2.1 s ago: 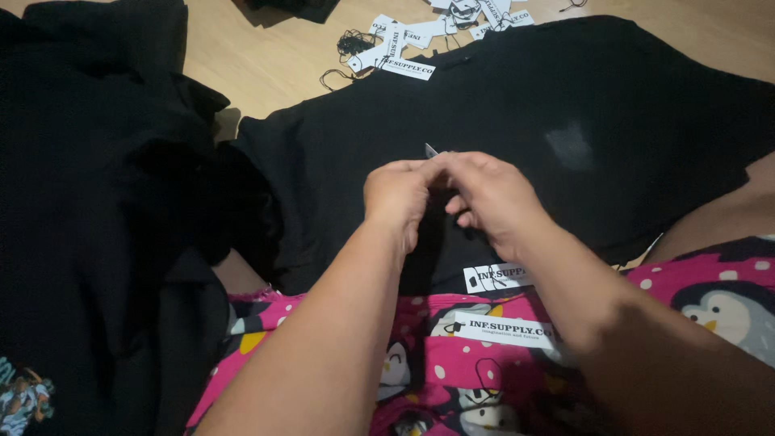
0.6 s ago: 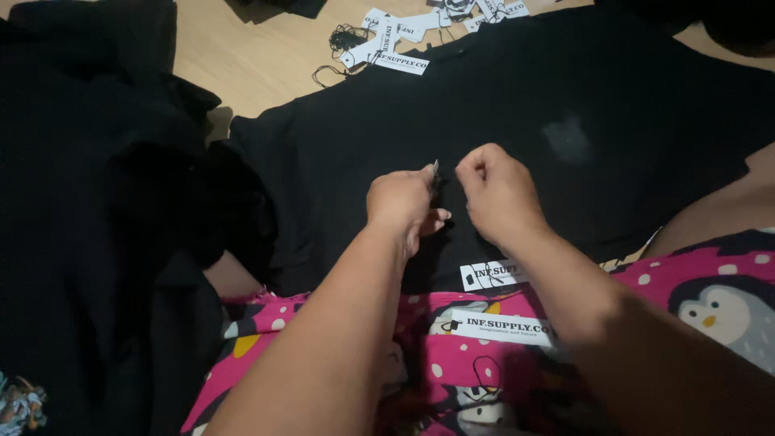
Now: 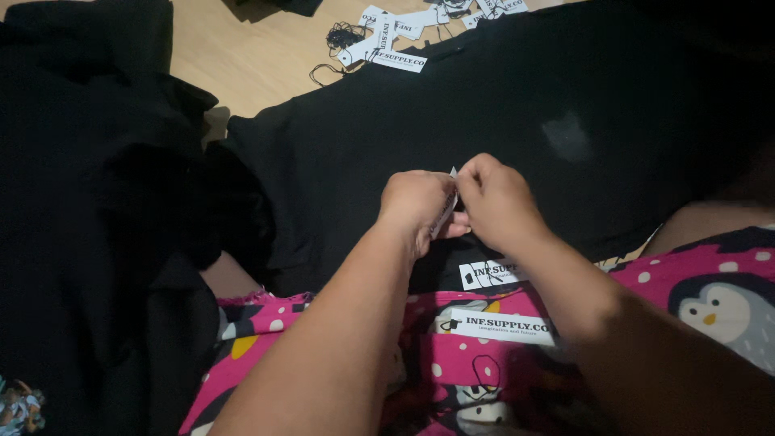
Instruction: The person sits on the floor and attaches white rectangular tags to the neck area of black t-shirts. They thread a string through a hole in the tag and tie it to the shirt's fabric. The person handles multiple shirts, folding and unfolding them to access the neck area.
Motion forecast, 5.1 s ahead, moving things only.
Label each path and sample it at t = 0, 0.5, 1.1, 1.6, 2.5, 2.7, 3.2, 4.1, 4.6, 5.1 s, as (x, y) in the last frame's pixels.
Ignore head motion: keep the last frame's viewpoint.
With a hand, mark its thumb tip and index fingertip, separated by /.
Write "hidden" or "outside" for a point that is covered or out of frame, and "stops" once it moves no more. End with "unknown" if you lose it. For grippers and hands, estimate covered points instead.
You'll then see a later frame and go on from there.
white rectangular tag: (447, 203) (449, 193) (449, 192) (450, 187) (439, 183) (444, 209) (414, 185) (434, 225) (432, 231) (435, 223)
thin black tag string: hidden (451, 180) (450, 176) (454, 183) (463, 164) (479, 161) hidden hidden hidden (448, 186)
left hand: (452, 187)/(458, 189) (450, 182)/(457, 178) (452, 185)/(462, 181) (445, 185)/(452, 178) (437, 166)/(438, 161) (452, 204)/(450, 192) (412, 178)/(412, 153) (440, 182)/(443, 148) (456, 181)/(451, 193) (444, 176)/(452, 190)
right hand: (465, 177)/(461, 186) (467, 173)/(462, 174) (452, 180)/(457, 170) (469, 175)/(466, 180) (491, 147)/(488, 132) (490, 146)/(488, 132) (507, 149)/(504, 133) (474, 160)/(459, 145) (458, 201)/(437, 158) (463, 186)/(457, 185)

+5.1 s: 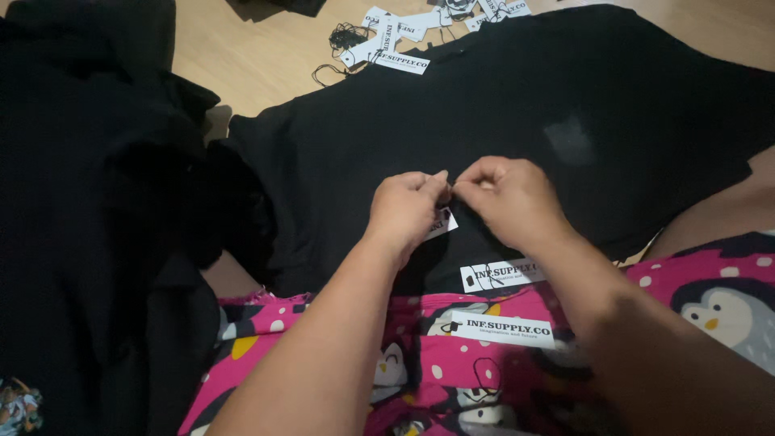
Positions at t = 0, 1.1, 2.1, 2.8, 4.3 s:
white rectangular tag: (438, 224) (622, 235) stops
white rectangular tag with black string: (504, 275) (511, 241) (479, 233) (497, 242) (486, 342)
left hand: (447, 177)/(454, 191) (514, 290)/(500, 218) (538, 264)/(533, 258) (491, 262)/(496, 248) (482, 264)/(497, 246)
right hand: (465, 188)/(459, 187) (512, 189)/(511, 194) stops

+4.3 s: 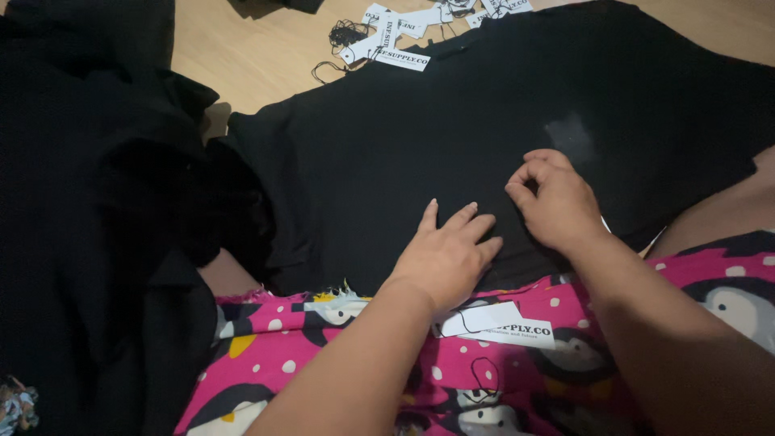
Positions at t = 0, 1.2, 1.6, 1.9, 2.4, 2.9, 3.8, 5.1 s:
black t-shirt: (492, 139) (492, 141) (484, 176) (484, 174) (484, 186) (475, 183) (480, 175) (487, 178)
left hand: (483, 263)/(497, 245) (480, 198)/(478, 207) (499, 287)/(505, 288) (503, 208)/(496, 214) (449, 160)/(448, 150) (441, 122)/(440, 102) (461, 131)/(456, 128) (469, 211)/(462, 203)
right hand: (515, 187)/(515, 188) (523, 160)/(525, 160) (511, 169)/(508, 173) (503, 191)/(498, 194) (495, 193)/(497, 195) (478, 146)/(478, 151) (482, 146)/(479, 146) (480, 204)/(472, 206)

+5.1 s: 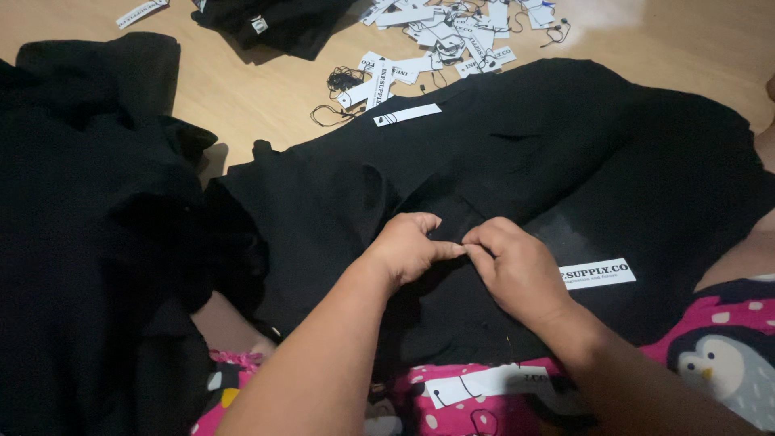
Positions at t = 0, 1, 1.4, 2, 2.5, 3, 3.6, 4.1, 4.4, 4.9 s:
black t-shirt: (478, 212) (460, 209) stops
thin black tag string: (465, 248) (463, 250) (456, 246) (458, 241) (451, 241) (460, 242) (457, 241) (455, 236) (470, 225) hidden
left hand: (460, 246)/(454, 237) (456, 247)/(447, 238) (459, 252)/(456, 237) (458, 246)/(454, 232) (448, 240)/(450, 226) (455, 250)/(455, 232) (461, 252)/(458, 230) (454, 243)/(452, 229) (454, 241)/(448, 228) (443, 253)/(441, 257)
right hand: (471, 241)/(463, 242) (465, 247)/(460, 244) (463, 248)/(455, 240) (468, 242)/(459, 238) (464, 238)/(455, 235) (472, 238)/(463, 233) (463, 235)/(457, 235) (469, 230)/(464, 232) (483, 221)/(474, 226) (480, 239)/(476, 238)

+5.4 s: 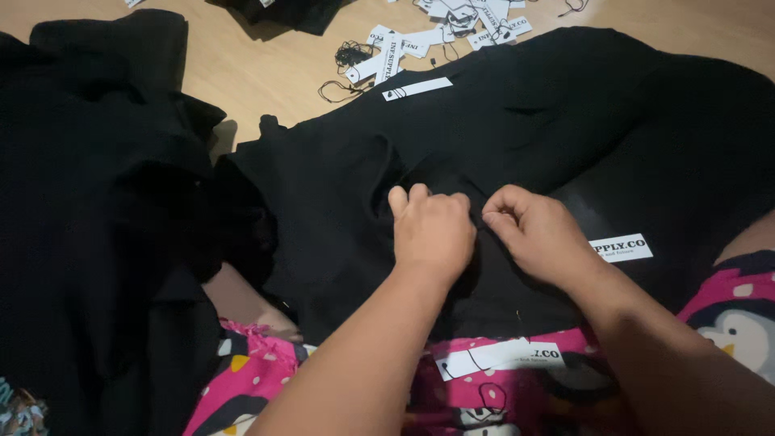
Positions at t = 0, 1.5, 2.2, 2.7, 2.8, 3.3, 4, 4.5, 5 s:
thin black tag string: hidden (477, 221) (471, 218) (466, 220) (465, 221) (461, 223) (465, 209) (467, 201) (461, 201)
left hand: (450, 217)/(456, 226) (463, 219)/(453, 205) (473, 222)/(460, 206) (462, 217)/(444, 195) (462, 219)/(444, 195) (462, 222)/(453, 199) (456, 225)/(441, 193) (457, 198)/(460, 198) (458, 197)/(454, 204)
right hand: (493, 217)/(490, 218) (481, 219)/(476, 220) (476, 218)/(469, 216) (474, 219)/(465, 192) (471, 224)/(464, 189) (464, 227)/(455, 180) (465, 222)/(453, 211) (472, 205)/(468, 204) (465, 211)/(462, 201)

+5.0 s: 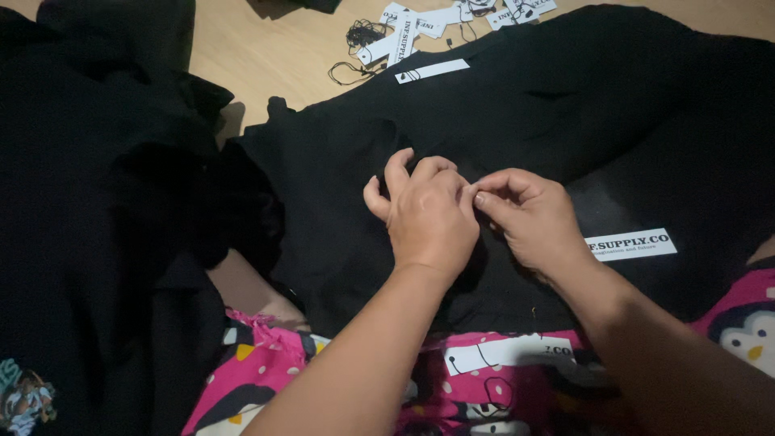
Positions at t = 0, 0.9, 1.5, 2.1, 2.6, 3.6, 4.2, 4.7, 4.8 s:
white rectangular tag: (626, 245) (626, 245) (626, 245) (626, 245) (626, 245) (570, 225) (502, 251) (493, 262) (502, 258)
thin black tag string: (475, 189) (478, 190) (469, 192) (467, 196) (462, 198) (475, 214) (472, 219) stops
left hand: (471, 185)/(467, 192) (469, 192)/(474, 197) (462, 189)/(470, 194) (462, 189)/(468, 200) (454, 186)/(456, 197) (457, 211)/(464, 198) (462, 227)/(463, 211) (467, 237)/(473, 223) (464, 235)/(470, 220)
right hand: (478, 199)/(476, 189) (479, 197)/(482, 186) (479, 196)/(474, 191) (476, 201)/(471, 193) (474, 205)/(470, 198) (517, 239)/(512, 219) (503, 228)/(489, 215) (489, 230)/(478, 222) (494, 224)/(482, 219)

